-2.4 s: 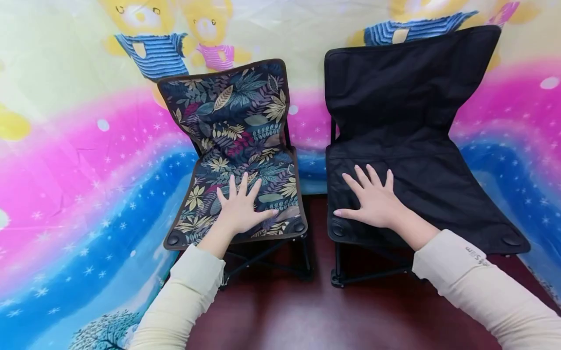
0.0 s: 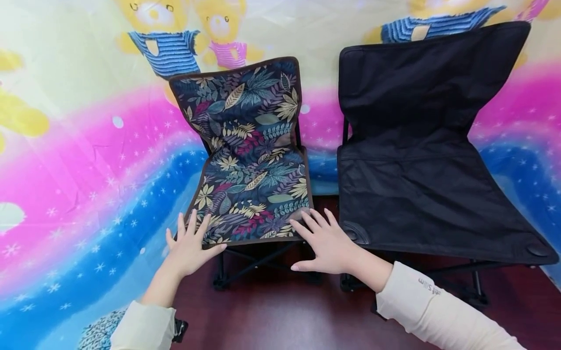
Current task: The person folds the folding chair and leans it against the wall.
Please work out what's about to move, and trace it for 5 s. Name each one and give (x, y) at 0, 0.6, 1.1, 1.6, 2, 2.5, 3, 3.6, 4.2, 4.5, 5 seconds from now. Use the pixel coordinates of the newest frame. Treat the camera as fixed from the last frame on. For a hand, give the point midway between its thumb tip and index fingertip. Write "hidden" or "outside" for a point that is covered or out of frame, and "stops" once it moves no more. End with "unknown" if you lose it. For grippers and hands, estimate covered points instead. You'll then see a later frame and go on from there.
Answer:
left hand: (218, 229) (215, 237) (209, 238) (200, 239) (192, 239) (189, 241) (190, 241) (195, 236) (196, 234) (196, 233) (196, 227)
right hand: (293, 242) (300, 245) (301, 244) (305, 236) (308, 233) (310, 234) (310, 234) (306, 233) (304, 229) (302, 228) (301, 224)

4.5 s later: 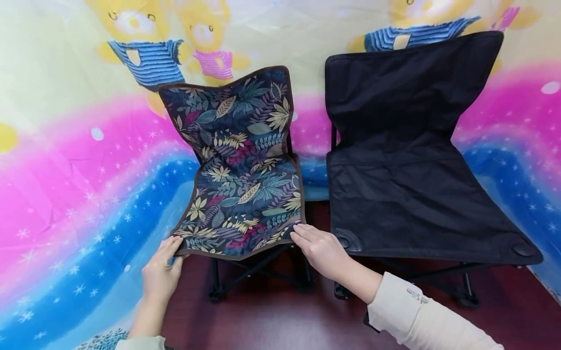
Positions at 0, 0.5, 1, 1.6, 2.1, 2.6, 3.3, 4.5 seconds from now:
left hand: (184, 246) (184, 240) (187, 236) (190, 232) (194, 228) (194, 226) (199, 222) (210, 216)
right hand: (296, 239) (294, 234) (294, 230) (291, 227) (288, 223) (287, 220) (286, 215) (282, 212)

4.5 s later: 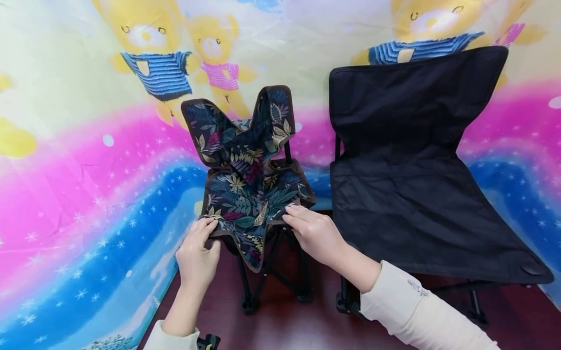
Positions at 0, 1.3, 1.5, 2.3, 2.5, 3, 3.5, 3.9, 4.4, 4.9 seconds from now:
left hand: (218, 226) (230, 220) (232, 220) (237, 218) (238, 218) (244, 217) (247, 217) (251, 216) stops
right hand: (290, 222) (282, 219) (282, 219) (279, 217) stops

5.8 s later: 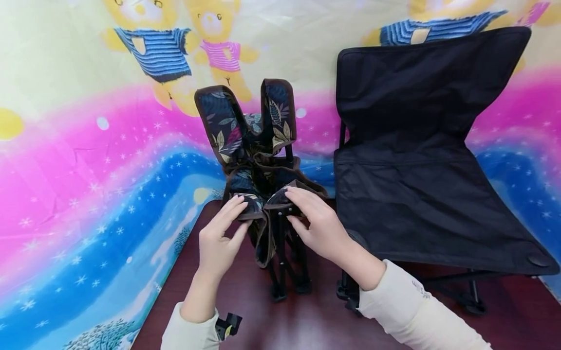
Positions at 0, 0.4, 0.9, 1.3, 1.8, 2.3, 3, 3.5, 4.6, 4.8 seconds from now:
left hand: (250, 212) (237, 217) (236, 229) (244, 238) (252, 246) (256, 254) (260, 258) (265, 260) (269, 264) (269, 263)
right hand: (289, 206) (303, 215) (302, 227) (303, 237) (303, 244) (305, 247) stops

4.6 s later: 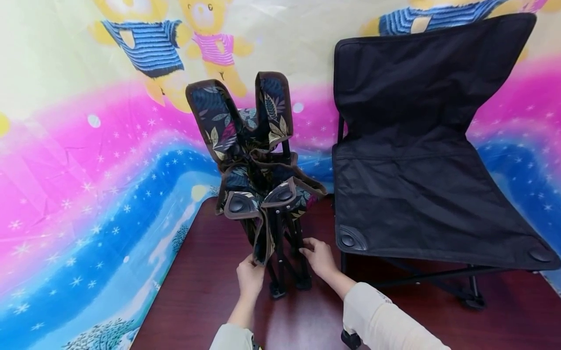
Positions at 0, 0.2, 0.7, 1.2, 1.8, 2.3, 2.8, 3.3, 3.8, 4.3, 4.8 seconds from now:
leaf-patterned folding chair: (258, 172) (257, 172) (257, 172) (258, 171) (257, 165) (258, 163) (257, 160) (256, 155) (255, 151) stops
left hand: (268, 261) (267, 261) (270, 258) (269, 257) (265, 251) (267, 244) (266, 239) (263, 231) (262, 224) stops
right hand: (303, 246) (303, 246) (303, 247) (303, 247) (301, 238) (302, 235) (301, 231) (298, 225) (298, 220) (296, 217) (295, 216)

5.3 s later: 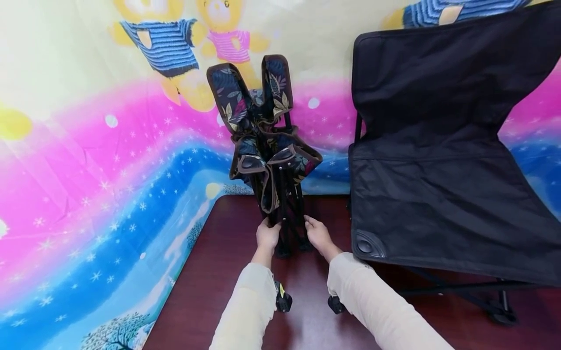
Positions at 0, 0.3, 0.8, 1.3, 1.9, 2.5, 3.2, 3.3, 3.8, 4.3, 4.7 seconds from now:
left hand: (280, 219) (279, 224) (277, 232) (276, 230) (277, 225) (288, 221) (313, 219) (317, 221) (339, 229) (360, 236) (372, 244)
right hand: (308, 219) (303, 224) (301, 229) (299, 230) (300, 226) (310, 223) (343, 221) (350, 222) (387, 225) (425, 232) (451, 238)

